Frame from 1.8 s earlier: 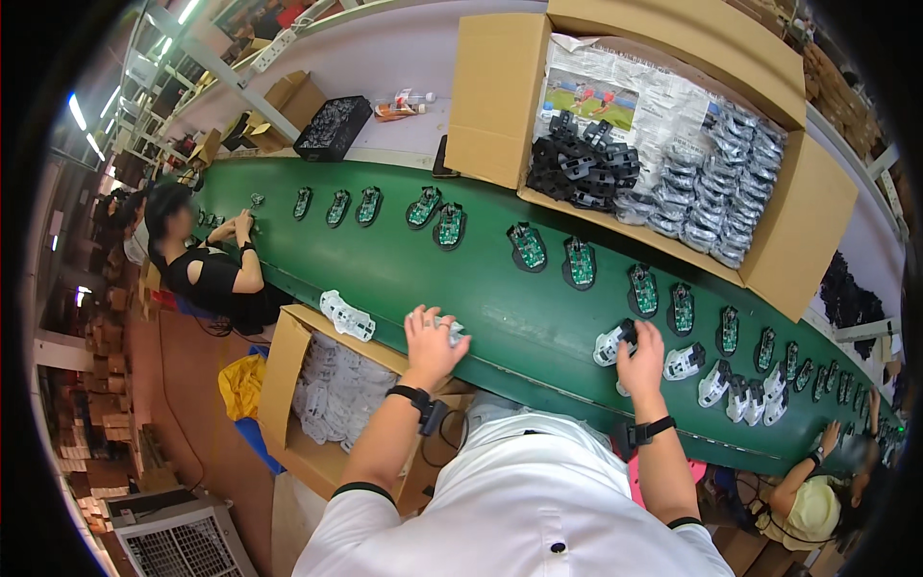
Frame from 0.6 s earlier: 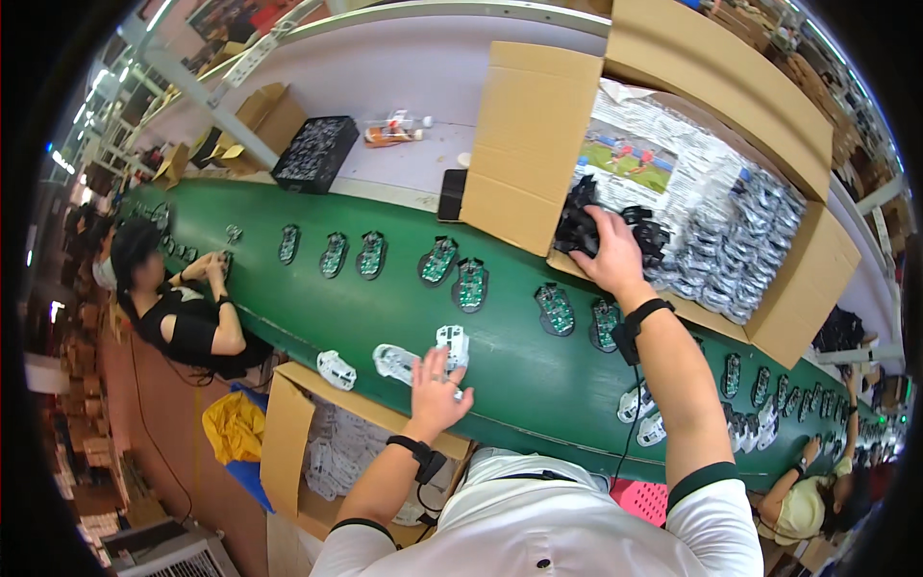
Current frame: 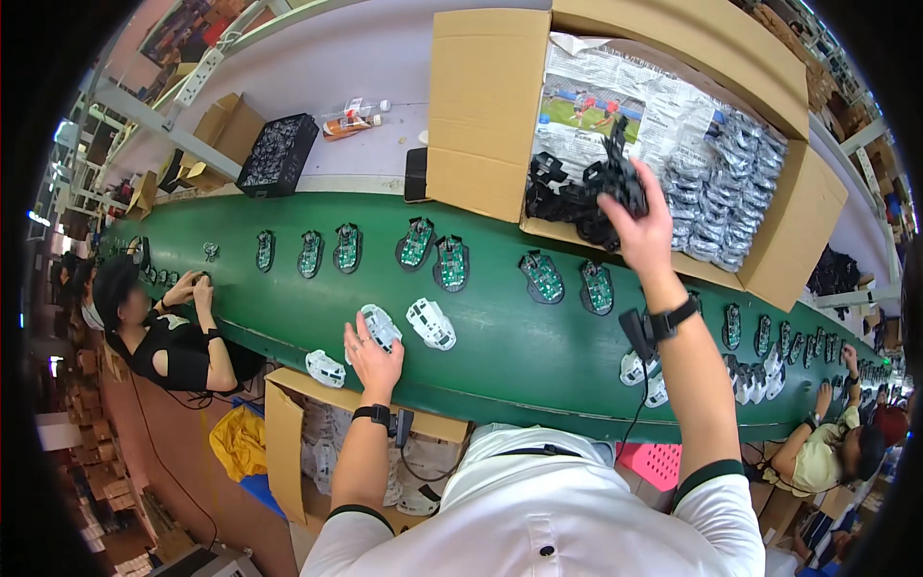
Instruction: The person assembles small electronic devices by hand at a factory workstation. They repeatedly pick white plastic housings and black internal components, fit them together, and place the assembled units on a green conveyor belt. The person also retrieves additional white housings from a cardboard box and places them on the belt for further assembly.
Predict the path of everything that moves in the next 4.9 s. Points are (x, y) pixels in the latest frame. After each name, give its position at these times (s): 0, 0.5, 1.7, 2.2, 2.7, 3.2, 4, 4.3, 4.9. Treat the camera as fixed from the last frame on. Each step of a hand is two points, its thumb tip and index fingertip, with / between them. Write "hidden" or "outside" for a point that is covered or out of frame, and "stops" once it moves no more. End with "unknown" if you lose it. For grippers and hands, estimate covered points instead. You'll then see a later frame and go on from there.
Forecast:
white plastic housing: (379, 327) (420, 335) (452, 356) (485, 384) (549, 391) (544, 390) (556, 381) (551, 390) (648, 364)
white plastic housing: (430, 323) (430, 323) (430, 323) (430, 323) (430, 323) (430, 323) (430, 323) (430, 323) (496, 324)
bunch of black plastic inserts: (617, 180) (518, 386) (555, 390) stops
black plastic insert: hidden hidden hidden (605, 382) (577, 399) (575, 398) (574, 387) (560, 379) (658, 348)
left hand: (393, 340)/(356, 313) (424, 347)/(401, 312) (443, 352)/(432, 335) (471, 385)/(461, 350) (548, 391)/(549, 361) (553, 387)/(547, 361) (556, 370)/(556, 353) (553, 358)/(547, 354) (505, 337)/(474, 304)
right hand: (602, 199)/(626, 164) (524, 397)/(516, 338) (576, 393)/(572, 364) (585, 389)/(602, 359) (554, 411)/(572, 364) (546, 408)/(569, 367) (554, 390)/(567, 361) (567, 378)/(565, 366) (564, 379)/(568, 351)

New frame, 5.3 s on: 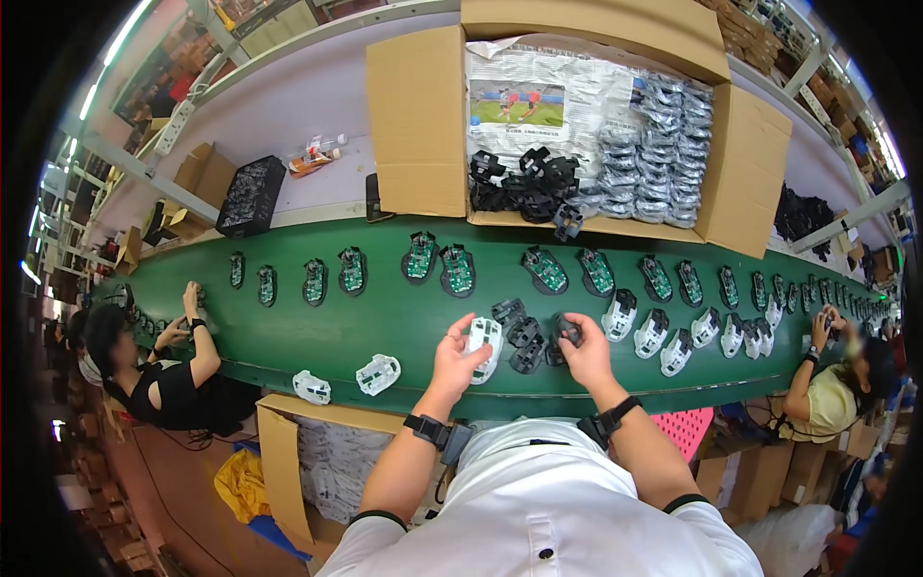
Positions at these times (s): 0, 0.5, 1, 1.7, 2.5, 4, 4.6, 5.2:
white plastic housing: (483, 348) (517, 346) (515, 357) (520, 363) (517, 361) (625, 312) stops
white plastic housing: (378, 374) (378, 374) (378, 374) (378, 374) (378, 374) (420, 367) (495, 371) (511, 366)
black plastic insert: (568, 332) (536, 334) (542, 343) (546, 353) (534, 350) (634, 293) stops
black plastic insert: hidden hidden hidden hidden hidden hidden (568, 375) (540, 345)
left hand: (489, 347)/(472, 315) (535, 354)/(525, 323) (533, 374)/(518, 331) (536, 377)/(529, 330) (517, 333)/(514, 343) (437, 378)/(414, 361) (505, 385)/(498, 357) (523, 361)/(521, 341)
right hand: (556, 344)/(558, 321) (537, 345)/(534, 327) (528, 363)/(539, 325) (528, 379)/(518, 347) (536, 361)/(534, 346) (574, 369)/(563, 332) (561, 384)/(563, 362) (539, 363)/(538, 332)

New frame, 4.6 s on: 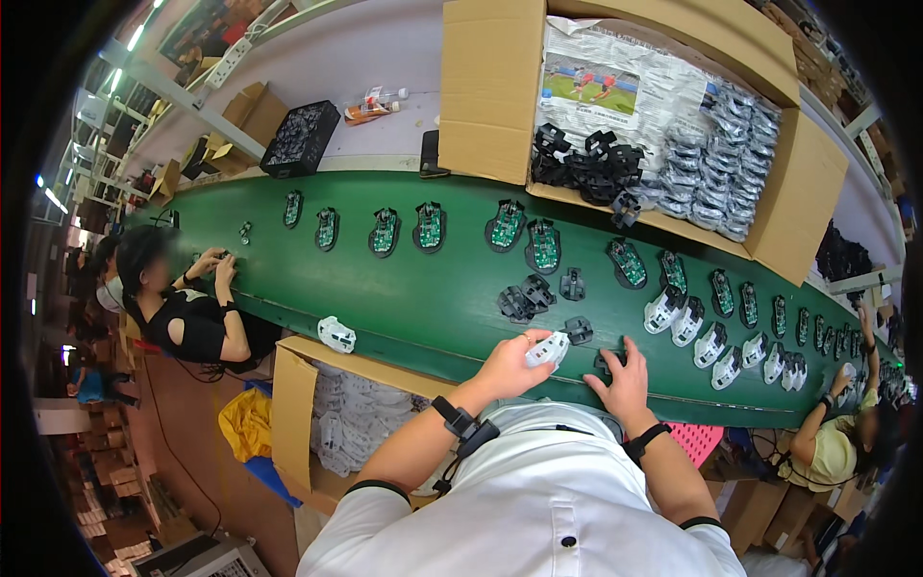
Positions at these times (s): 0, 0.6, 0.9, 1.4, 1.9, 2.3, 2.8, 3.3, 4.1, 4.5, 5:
white plastic housing: (547, 351) (566, 348) (561, 344) (569, 336) (581, 349) (604, 335) (608, 356) (653, 352) stops
white plastic housing: (336, 335) (336, 335) (336, 335) (336, 335) (336, 335) (336, 335) (336, 335) (336, 335) (452, 315) (515, 327) (595, 357)
black plastic insert: (604, 366) (590, 331) (582, 334) hidden hidden hidden (621, 356) (655, 334) stops
black plastic insert: (578, 330) (578, 330) (578, 330) (578, 330) (578, 330) (578, 330) (578, 330) (578, 330) (613, 368) (617, 363) (663, 383)
left hand: (549, 366)/(546, 336) (574, 345)/(574, 324) (569, 342)/(566, 323) (581, 348)/(570, 327) (591, 355)/(578, 344) (609, 305)/(592, 318) (616, 360)/(613, 344) (468, 297)/(456, 281) (445, 324)/(433, 288) (523, 343)/(500, 306) (598, 358)/(599, 339)
right hand: (599, 375)/(605, 353) (591, 350)/(595, 319) (587, 352)/(586, 325) (581, 354)/(590, 319) (577, 364)/(578, 346) (622, 326)/(610, 328) (634, 362)/(628, 347) (665, 309)/(671, 297) (586, 372)/(593, 358) (591, 368)/(608, 345) (601, 385)/(619, 334)

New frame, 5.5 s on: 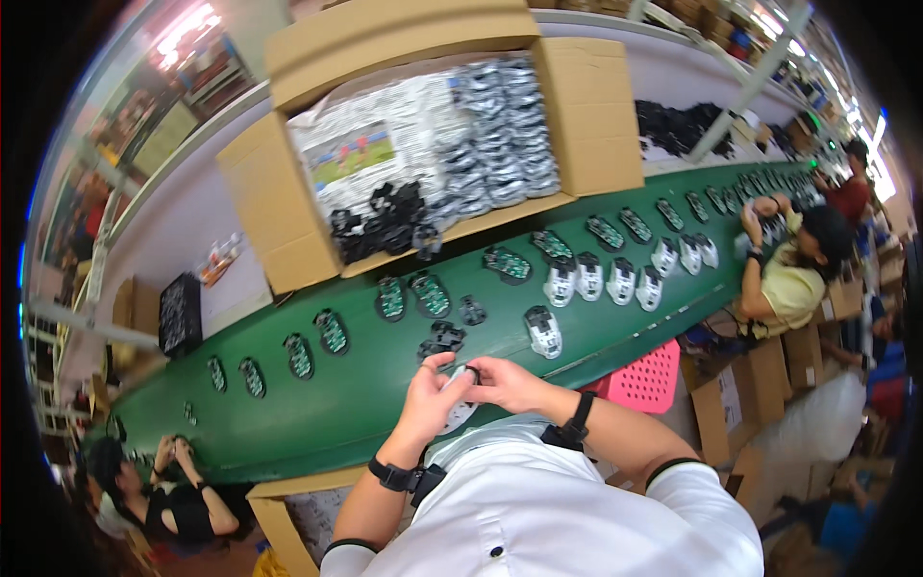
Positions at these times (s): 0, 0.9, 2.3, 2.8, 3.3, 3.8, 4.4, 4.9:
white plastic housing: (460, 397) (487, 370) hidden hidden hidden hidden hidden hidden
black plastic insert: (473, 378) (488, 355) hidden hidden hidden hidden hidden hidden
stack of white housings: hidden hidden (380, 519) (382, 513) (382, 514) (382, 512) (338, 536) (331, 519)
left hand: (466, 375)/(451, 358) (460, 367)/(440, 347) (403, 539)/(386, 557) (410, 525)/(383, 543) (412, 523)/(377, 537) (416, 523)/(382, 536) (386, 560)/(338, 565) (361, 519)/(310, 512)
right hand: (462, 392)/(456, 375) (498, 351)/(504, 348) (382, 488)/(349, 475) (394, 487)/(351, 485) (403, 501)/(354, 492) (395, 496)/(365, 490) (381, 523)/(350, 519) (357, 511)/(328, 500)

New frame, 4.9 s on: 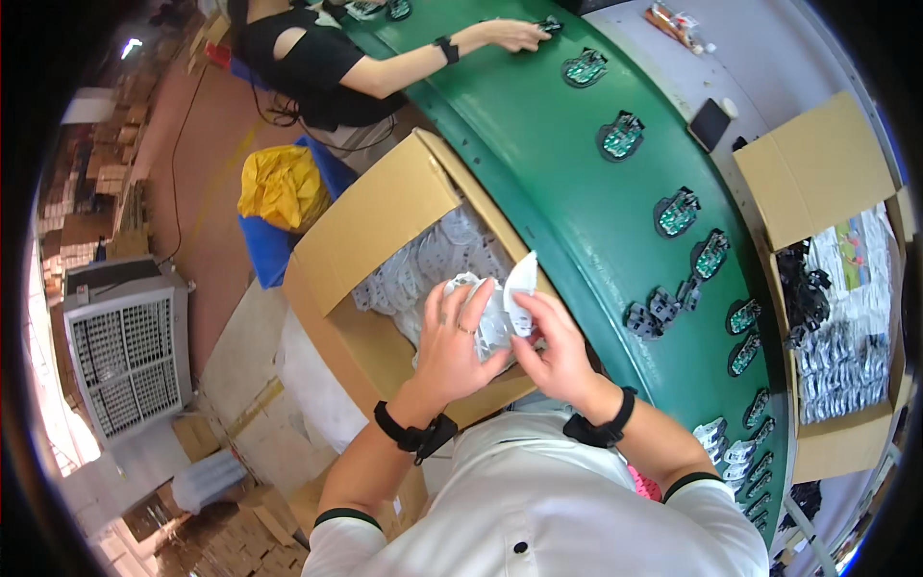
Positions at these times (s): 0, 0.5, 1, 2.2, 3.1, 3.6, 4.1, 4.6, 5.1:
stack of white housings: (490, 306) (570, 180) (492, 107) stops
bunch of white housings: hidden hidden hidden (462, 278) (455, 273) (401, 269) (571, 183) (536, 127) (539, 133)
left hand: (505, 343)/(491, 276) (532, 180)/(575, 137) (450, 284)/(441, 264) (452, 289)/(415, 281) (444, 300)/(447, 295) (413, 327)/(417, 293) (548, 183)/(562, 174) (519, 108)/(528, 117) (507, 183)/(497, 162)
right hand: (519, 339)/(520, 295) (574, 218)/(590, 191) (547, 189)/(550, 167) (466, 305)/(486, 292) (452, 304)/(476, 271) (432, 328)/(459, 264) (561, 195)/(593, 168) (548, 137)/(569, 123) (588, 311)/(594, 264)

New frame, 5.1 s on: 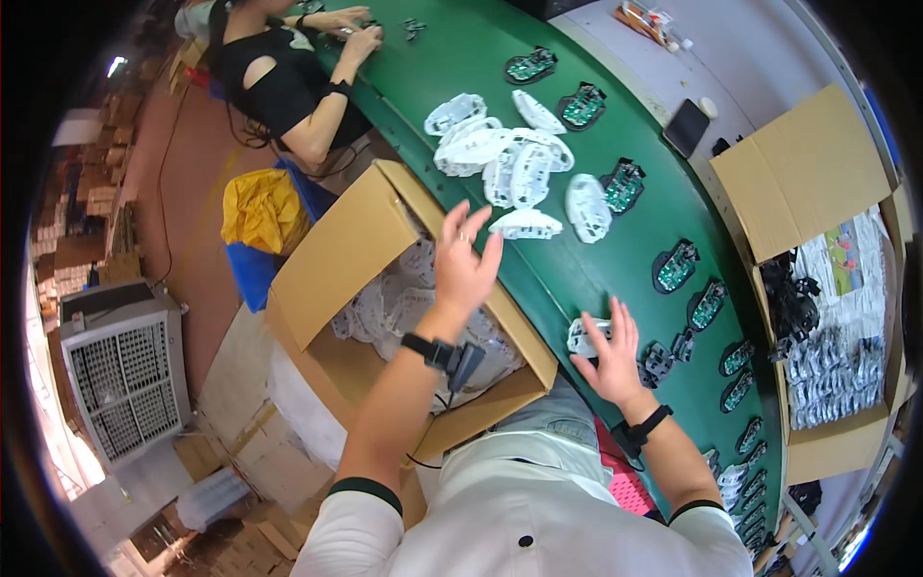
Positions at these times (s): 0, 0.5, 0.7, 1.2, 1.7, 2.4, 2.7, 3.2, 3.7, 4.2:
bunch of black plastic inserts: (656, 362) (656, 362) (656, 362) (656, 362) (630, 327) (639, 331) stops
white plastic housing: hidden hidden hidden hidden (477, 315) (589, 256) (673, 292) (768, 396) (798, 285) (632, 362)
left hand: (493, 237)/(482, 213) (451, 385)/(428, 345) (466, 389)/(461, 340) (453, 393)/(451, 359) (494, 339)/(477, 299) (594, 277)/(578, 222) (678, 331)/(657, 288) (787, 407)/(784, 383) (768, 340)/(777, 256) (647, 381)/(650, 346)
right hand: (577, 359)/(584, 314) (531, 235)/(546, 196) (564, 332)/(568, 310) (632, 405)/(664, 387) (612, 345)/(663, 318) (638, 389)/(660, 376) (649, 392)/(667, 380) (616, 420)/(605, 406) (646, 394)/(665, 364) (658, 393)/(663, 388)

